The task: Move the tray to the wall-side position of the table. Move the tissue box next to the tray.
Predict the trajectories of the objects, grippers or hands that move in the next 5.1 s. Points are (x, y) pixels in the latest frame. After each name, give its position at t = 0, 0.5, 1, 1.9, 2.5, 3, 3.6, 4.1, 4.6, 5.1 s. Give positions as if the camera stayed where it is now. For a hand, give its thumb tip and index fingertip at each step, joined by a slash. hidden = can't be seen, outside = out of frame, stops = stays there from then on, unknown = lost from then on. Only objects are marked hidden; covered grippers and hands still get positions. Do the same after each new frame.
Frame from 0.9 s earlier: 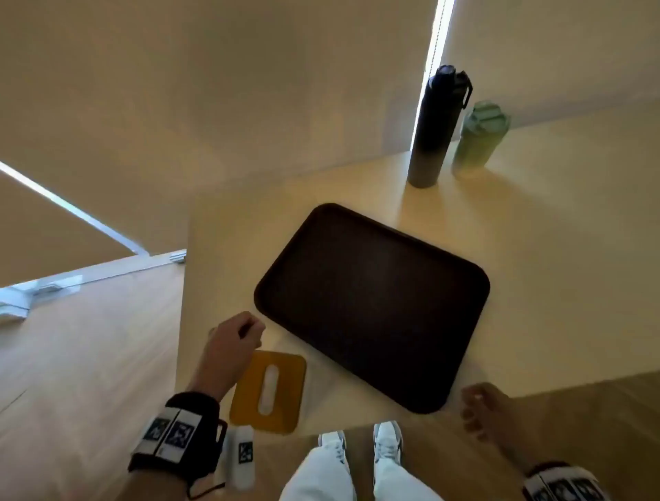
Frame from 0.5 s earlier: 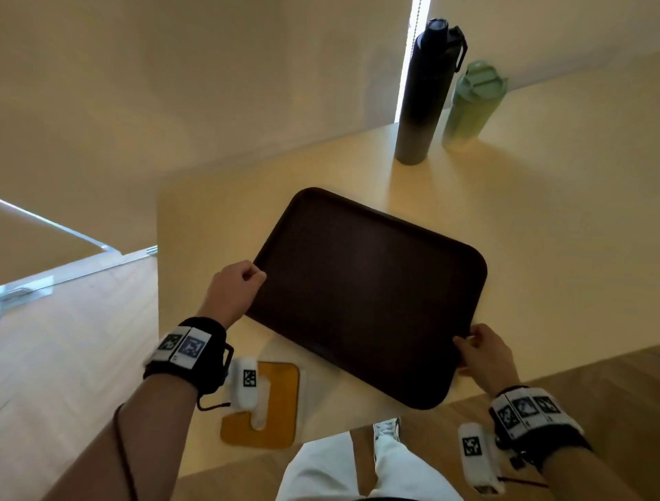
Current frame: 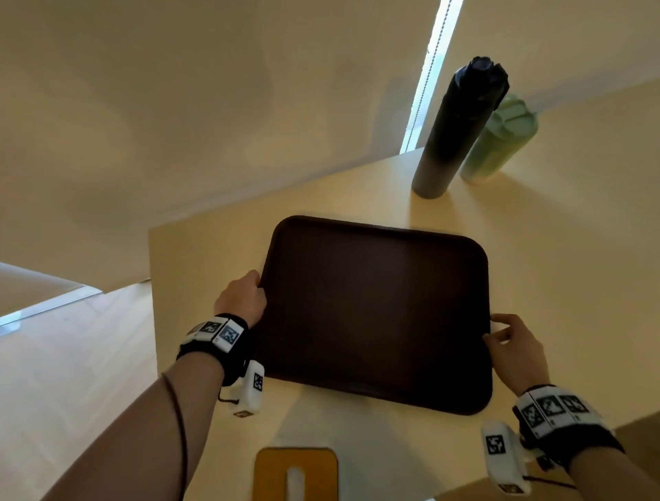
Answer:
dark brown tray: (373, 310) (320, 268) (325, 245) (329, 242) (337, 237) stops
tissue box with orange-brown lid: (296, 481) (296, 481) (296, 481) (296, 481) (296, 481) (290, 484) (195, 345) (167, 244) (164, 232) (161, 231)
left hand: (257, 287)/(257, 291) (212, 288)/(214, 290) (224, 273)/(225, 277) (227, 268)/(227, 271) (218, 404)/(223, 412) (259, 474)/(263, 465) (157, 332)/(170, 333) (140, 226)/(152, 237) (138, 217)/(150, 228) (113, 227)/(119, 229)
right hand: (488, 336)/(488, 321) (428, 256)/(419, 236) (431, 226)/(421, 207) (429, 222)/(426, 204) (360, 398)/(353, 394) (322, 488)/(319, 426) (221, 330)/(226, 297) (188, 236)/(188, 224) (182, 226)/(186, 210) (178, 239)/(197, 226)

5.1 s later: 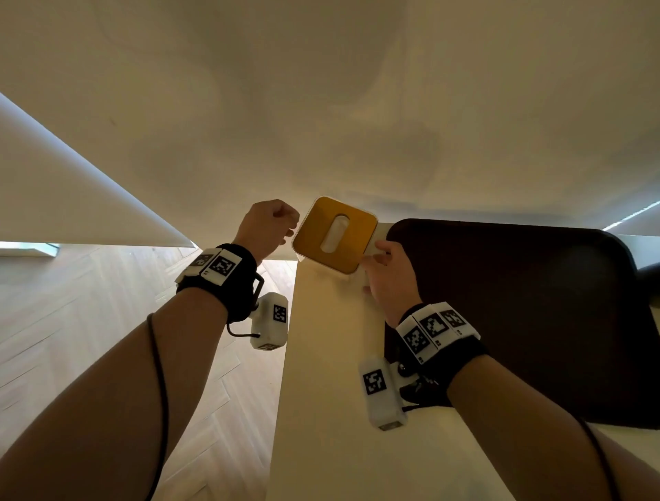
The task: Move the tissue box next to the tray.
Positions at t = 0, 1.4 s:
left hand: (294, 217)/(299, 220) (300, 230)/(299, 228)
right hand: (358, 256)/(372, 243) (366, 242)/(367, 221)

